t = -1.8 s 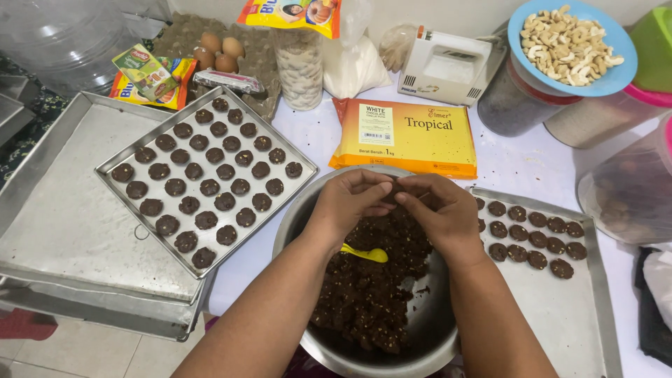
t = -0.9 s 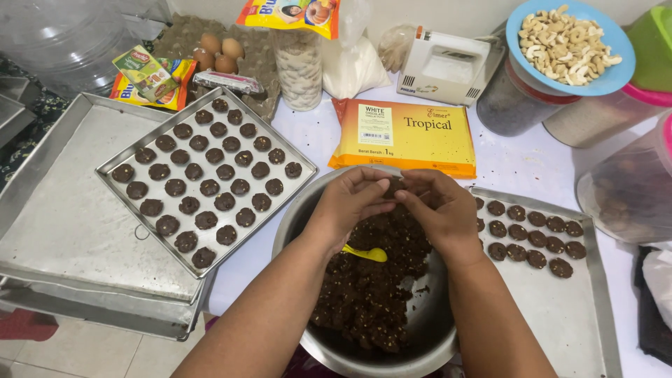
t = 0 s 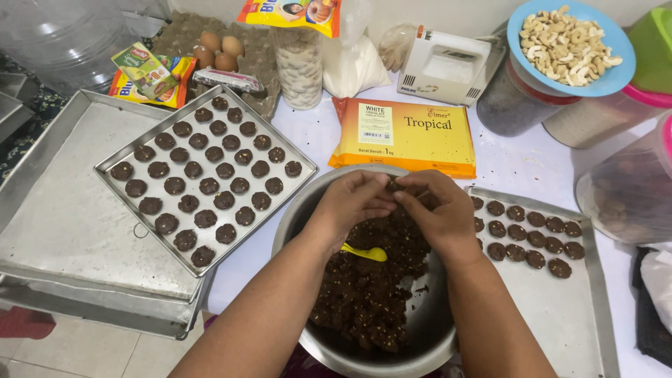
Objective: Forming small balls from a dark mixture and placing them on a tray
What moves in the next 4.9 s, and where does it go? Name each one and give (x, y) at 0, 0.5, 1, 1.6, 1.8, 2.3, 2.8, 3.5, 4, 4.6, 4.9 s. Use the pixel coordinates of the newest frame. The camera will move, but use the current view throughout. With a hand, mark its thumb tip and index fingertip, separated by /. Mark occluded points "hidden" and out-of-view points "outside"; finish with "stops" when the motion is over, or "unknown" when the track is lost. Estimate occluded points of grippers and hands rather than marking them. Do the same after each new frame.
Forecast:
left hand: (385, 179)/(390, 182) (392, 193)/(391, 170) (396, 195)/(397, 179) (393, 195)/(393, 167) (390, 191)/(383, 161) (391, 186)/(386, 160) (390, 182)/(387, 162) (385, 184)/(381, 165) (377, 173)/(377, 174) (389, 188)/(390, 177) (390, 190)/(391, 174)
right hand: (398, 193)/(403, 180) (397, 195)/(403, 173) (401, 193)/(405, 175) (406, 187)/(405, 177) (410, 184)/(408, 171) (406, 184)/(406, 168) (403, 189)/(404, 169) (400, 192)/(398, 173) (396, 196)/(400, 181) stops

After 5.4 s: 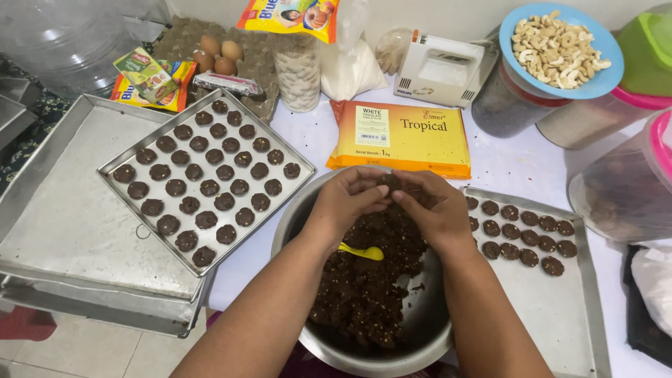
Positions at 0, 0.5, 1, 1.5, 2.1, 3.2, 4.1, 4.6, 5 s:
dark chocolate dough ball: (390, 185) (393, 185) (410, 189) (540, 188) (564, 273) (539, 275) (567, 283) (571, 289) (597, 271)
right hand: (394, 194)/(398, 172) (388, 202)/(395, 165) (395, 198)/(398, 172) (515, 198)/(518, 176) (549, 272)/(541, 256) (525, 274)/(523, 256) (556, 282)/(558, 259) (564, 288)/(559, 266) (592, 278)/(584, 264)

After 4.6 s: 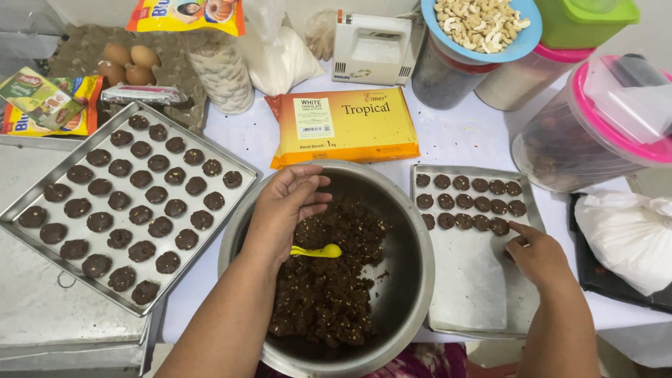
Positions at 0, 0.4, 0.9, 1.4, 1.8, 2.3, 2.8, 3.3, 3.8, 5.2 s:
dark chocolate dough ball: (514, 249) (533, 228) (520, 229) (481, 242) stops
left hand: (316, 180)/(320, 171) (316, 181)/(319, 171) (314, 181)/(318, 171) (306, 173)/(306, 162) (288, 167)/(284, 150) (304, 167)/(305, 155) (320, 173)/(322, 168) (327, 180)/(326, 175) (321, 180)/(322, 171) (329, 180)/(326, 175)
right hand: (515, 245)/(509, 225) (538, 230)/(530, 219) (528, 229)/(523, 219) (481, 169)/(473, 164) (328, 223)/(315, 208) (331, 198)/(325, 185) (314, 205)/(321, 169) (324, 196)/(324, 177) (343, 177)/(342, 163) (328, 194)/(329, 170)

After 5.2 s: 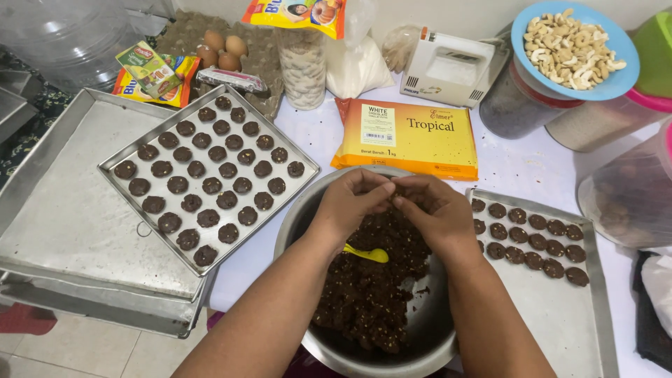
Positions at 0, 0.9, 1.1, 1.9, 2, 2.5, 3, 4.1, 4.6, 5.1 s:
right hand: (391, 201)/(396, 178) (413, 188)/(419, 174) (407, 190)/(408, 173) (406, 189)/(411, 172) (403, 191)/(407, 179) (396, 194)/(400, 172) (405, 193)/(406, 177) (408, 186)/(405, 176) (408, 187)/(408, 171) (398, 188)/(397, 181)

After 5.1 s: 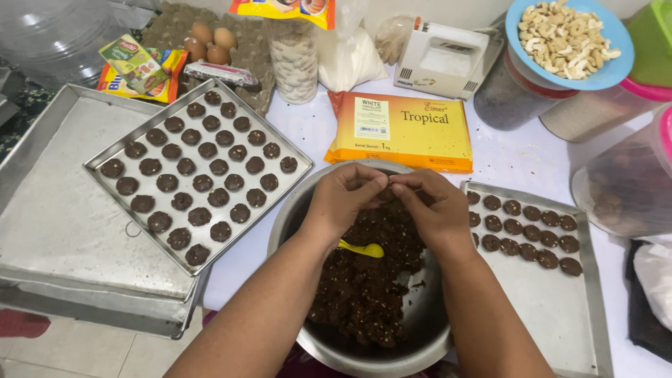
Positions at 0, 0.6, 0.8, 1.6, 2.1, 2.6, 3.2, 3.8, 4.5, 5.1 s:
dark chocolate dough ball: (386, 191) (393, 187) (395, 183) (388, 182) (392, 188) (394, 184) (392, 185) (393, 185) (394, 188) (438, 178)
right hand: (392, 182)/(391, 175) (388, 193)/(395, 174) (392, 192)/(400, 166) (391, 192)/(399, 168) (399, 187)/(398, 173) (391, 192)/(401, 170) (399, 186)/(400, 173) (398, 186)/(400, 174) (392, 194)/(398, 173) (436, 181)/(445, 159)

